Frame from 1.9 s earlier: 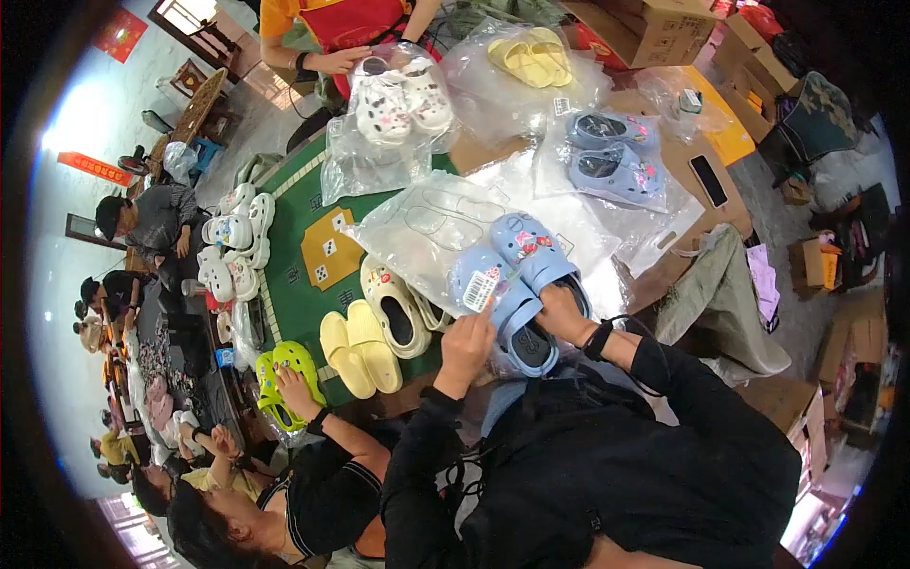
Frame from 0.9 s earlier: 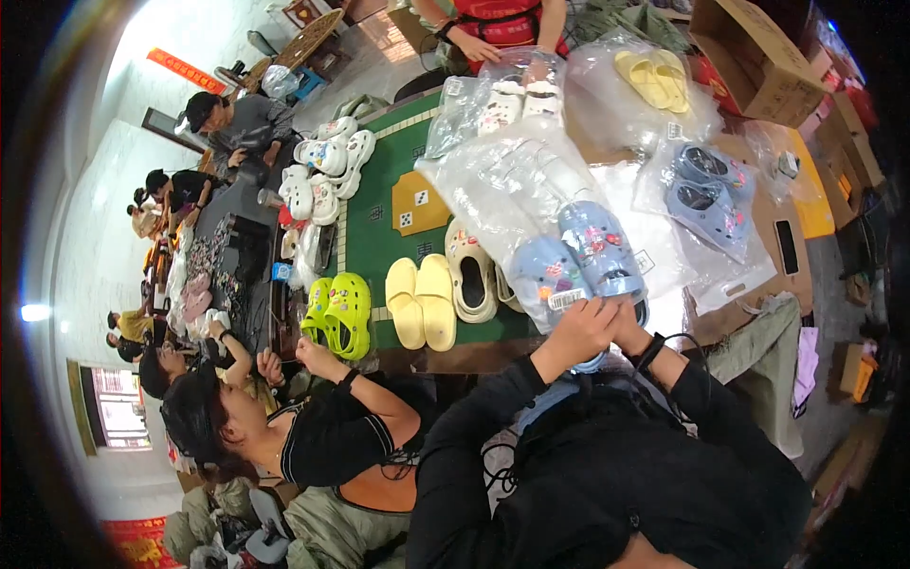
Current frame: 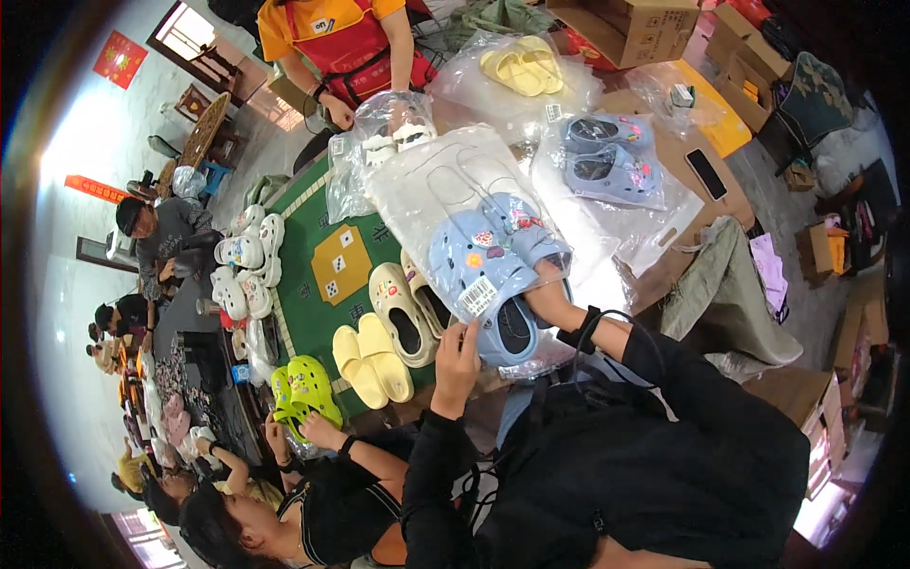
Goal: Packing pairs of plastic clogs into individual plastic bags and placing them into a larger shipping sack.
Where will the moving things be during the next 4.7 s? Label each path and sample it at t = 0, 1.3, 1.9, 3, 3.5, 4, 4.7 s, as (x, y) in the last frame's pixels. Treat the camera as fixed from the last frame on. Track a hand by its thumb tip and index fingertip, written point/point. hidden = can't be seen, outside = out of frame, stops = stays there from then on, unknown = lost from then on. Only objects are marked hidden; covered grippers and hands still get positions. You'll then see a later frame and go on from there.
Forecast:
pair of light blue clogs: (498, 270) (495, 280) (492, 267) (559, 213) (719, 315) (775, 363) (700, 337)
clear plastic bag with barcode label: (458, 216) (491, 262) (492, 253) (563, 204) (760, 335) (768, 360) (698, 336)
green woven shipping sack: (722, 299) (722, 299) (722, 299) (722, 299) (722, 299) (710, 321) (728, 318)
left hand: (468, 338)/(473, 321) (435, 304)/(439, 301) (428, 298)/(430, 293) (434, 198)/(429, 194) (772, 346)/(784, 338) (666, 372)/(683, 355) (656, 390)/(659, 390)
right hand: (520, 276)/(519, 263) (545, 268)/(555, 246) (545, 256)/(550, 256) (666, 181)/(664, 177) (721, 362)/(760, 288) (759, 402)/(786, 387) (688, 355)/(713, 327)

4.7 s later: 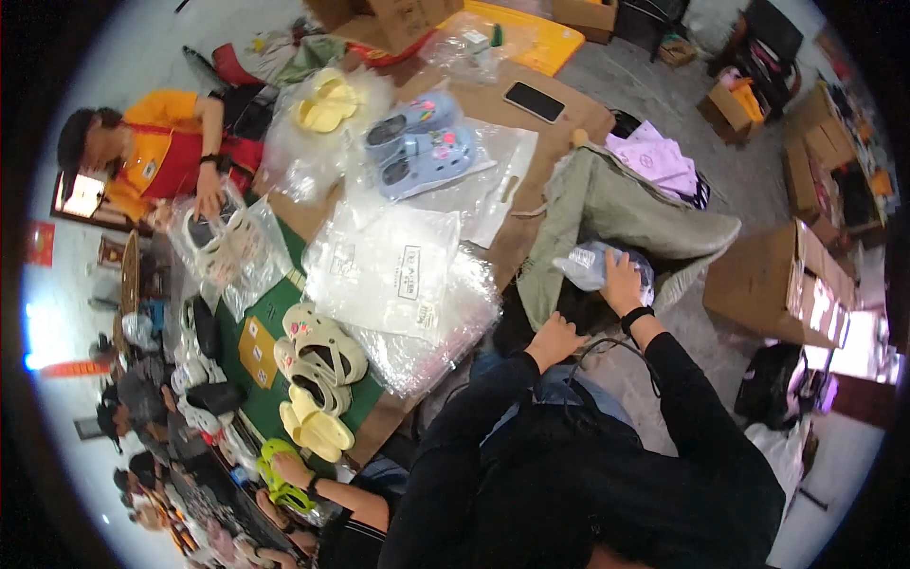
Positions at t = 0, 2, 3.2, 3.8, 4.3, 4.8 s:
bagged pair of blue clogs: (419, 145) (605, 224) hidden hidden hidden hidden
bagged pair of white clogs: (225, 242) (225, 242) (225, 242) (225, 242) (397, 154) (400, 151)
green woven shipping sack: (619, 235) (573, 296) (590, 235) (590, 224) (576, 238) (588, 220)
left hand: (573, 343)/(579, 340) (534, 336)/(539, 335) (509, 308)/(508, 305) (527, 302)/(527, 282) (551, 317)/(556, 297) (551, 305)/(549, 303)
right hand: (596, 291)/(608, 250) (665, 178)/(668, 190) (582, 140)/(581, 142) (571, 149)/(578, 137) (423, 164)/(416, 142) (393, 163)/(394, 159)

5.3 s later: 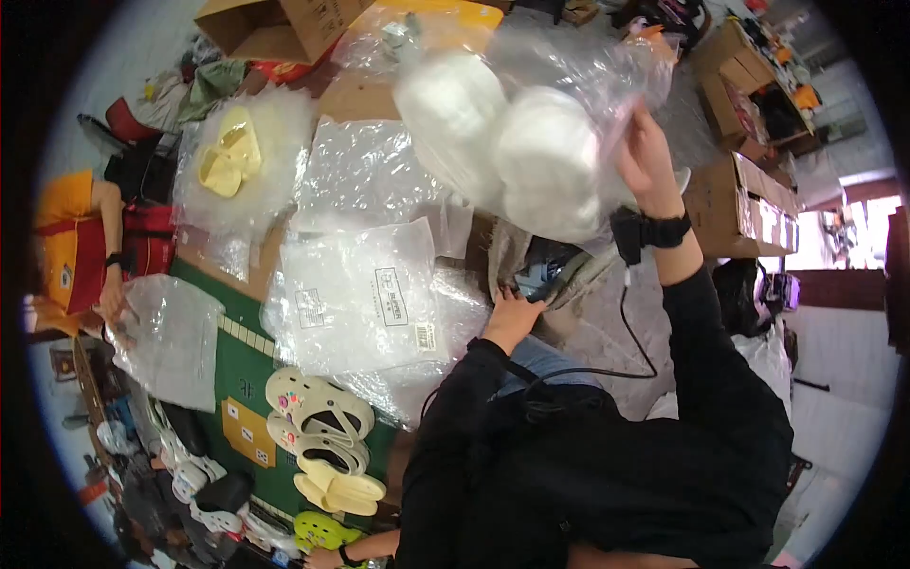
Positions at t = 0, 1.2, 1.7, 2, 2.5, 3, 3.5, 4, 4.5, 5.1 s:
green woven shipping sack: (547, 270) (541, 213) (541, 213) (541, 213) hidden hidden hidden hidden hidden hidden
left hand: (533, 309)/(539, 303) (431, 330)/(425, 308) (381, 390)/(386, 375) (336, 433)/(334, 427) (309, 490)/(303, 488) (554, 476)/(561, 461) (534, 480)/(534, 460) (539, 488)/(545, 471) (550, 474)/(556, 472) (555, 480)/(557, 479)
right hand: (633, 101)/(612, 88) (290, 353)/(293, 363) (268, 436)/(259, 434) (287, 436)/(284, 428) (387, 545)/(385, 531) (418, 433)/(417, 420) (425, 432)/(423, 424) (410, 434)/(415, 430) (408, 438)/(411, 435) (414, 441)/(415, 434)

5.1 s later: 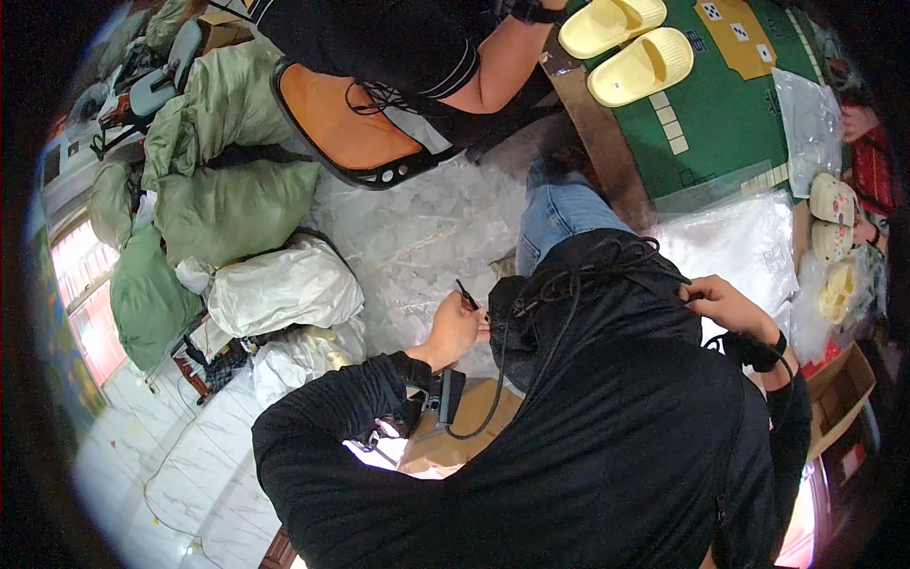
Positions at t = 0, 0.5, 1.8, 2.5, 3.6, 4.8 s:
pair of lime green clogs: outside outside outside outside outside (716, 125)
left hand: (485, 311)/(481, 310) (486, 335)/(483, 333) (456, 273)/(452, 270) (466, 316)/(461, 308) (474, 347)/(473, 350) (428, 159)/(431, 166)
right hand: (690, 307)/(690, 310) (669, 309)/(671, 309) (481, 250)/(474, 242) (489, 317)/(483, 314) (482, 310)/(474, 311) (728, 104)/(731, 92)

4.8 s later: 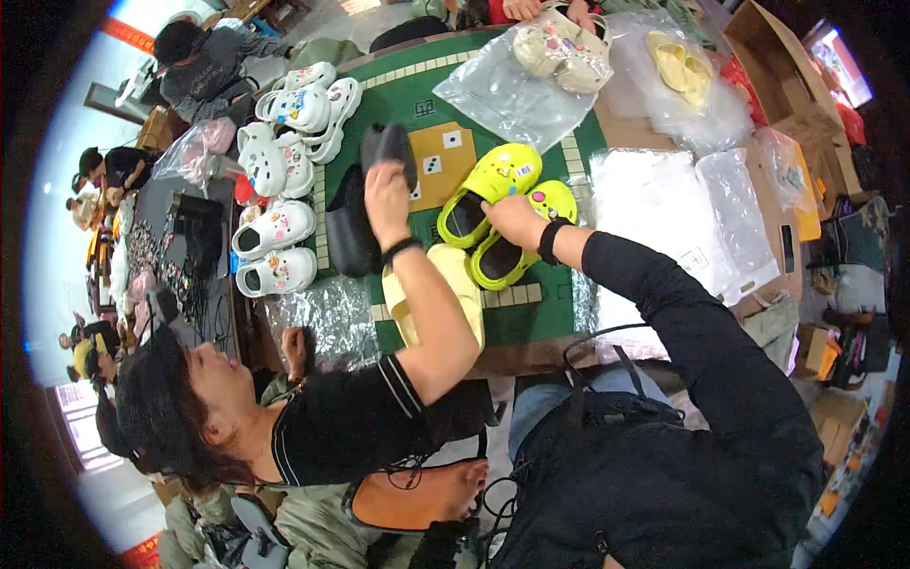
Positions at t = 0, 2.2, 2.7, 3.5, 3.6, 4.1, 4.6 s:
pair of lime green clogs: (508, 213) (489, 211) (486, 215) (490, 209) (485, 212) (486, 218) (493, 208)
left hand: (471, 478)/(477, 475) (500, 384)/(485, 351) (410, 360)/(360, 365) (571, 400)/(572, 384) (569, 406)/(568, 390) (573, 401)/(573, 384) (592, 401)/(593, 383)
right hand: (486, 224)/(474, 213) (499, 221)/(496, 193) (500, 250)/(489, 218) (481, 234)/(478, 206) (479, 230)/(477, 206) (499, 239)/(483, 208) (468, 235)/(465, 214)

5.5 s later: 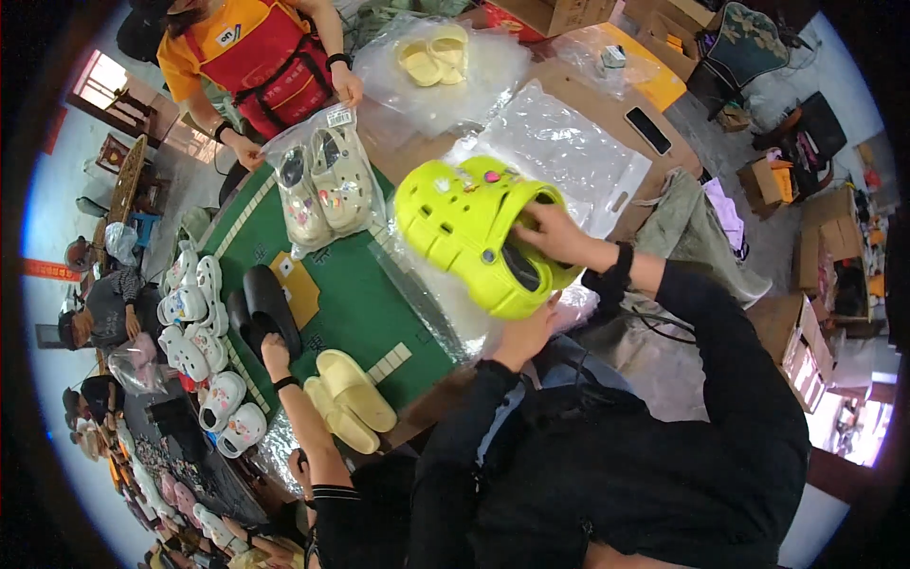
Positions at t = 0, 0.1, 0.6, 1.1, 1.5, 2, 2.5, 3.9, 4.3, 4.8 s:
pair of lime green clogs: (481, 235) (519, 211) (389, 327) (357, 344) (497, 214) (677, 197) (660, 153) (548, 295) (538, 294) (535, 291)
clear plastic bag with cut-out handle: (569, 154) (569, 154) (569, 154) (569, 154) (569, 154) (550, 156) (544, 135) (463, 226) stops
left hand: (550, 322)/(550, 294) (548, 310)/(543, 283) (529, 335)/(526, 323) (326, 360)/(328, 343) (541, 307)/(544, 291) (593, 237)/(582, 227) (535, 183)/(542, 146) (458, 321)/(462, 290) (449, 311)/(443, 299) (452, 308)/(451, 297)
right hand: (509, 233)/(503, 213) (543, 211)/(541, 194) (410, 314)/(401, 298) (373, 347)/(356, 333) (542, 227)/(540, 208) (699, 213)/(706, 200) (687, 175)/(690, 160) (561, 303)/(552, 289) (554, 303)/(549, 288) (547, 298)/(546, 286)

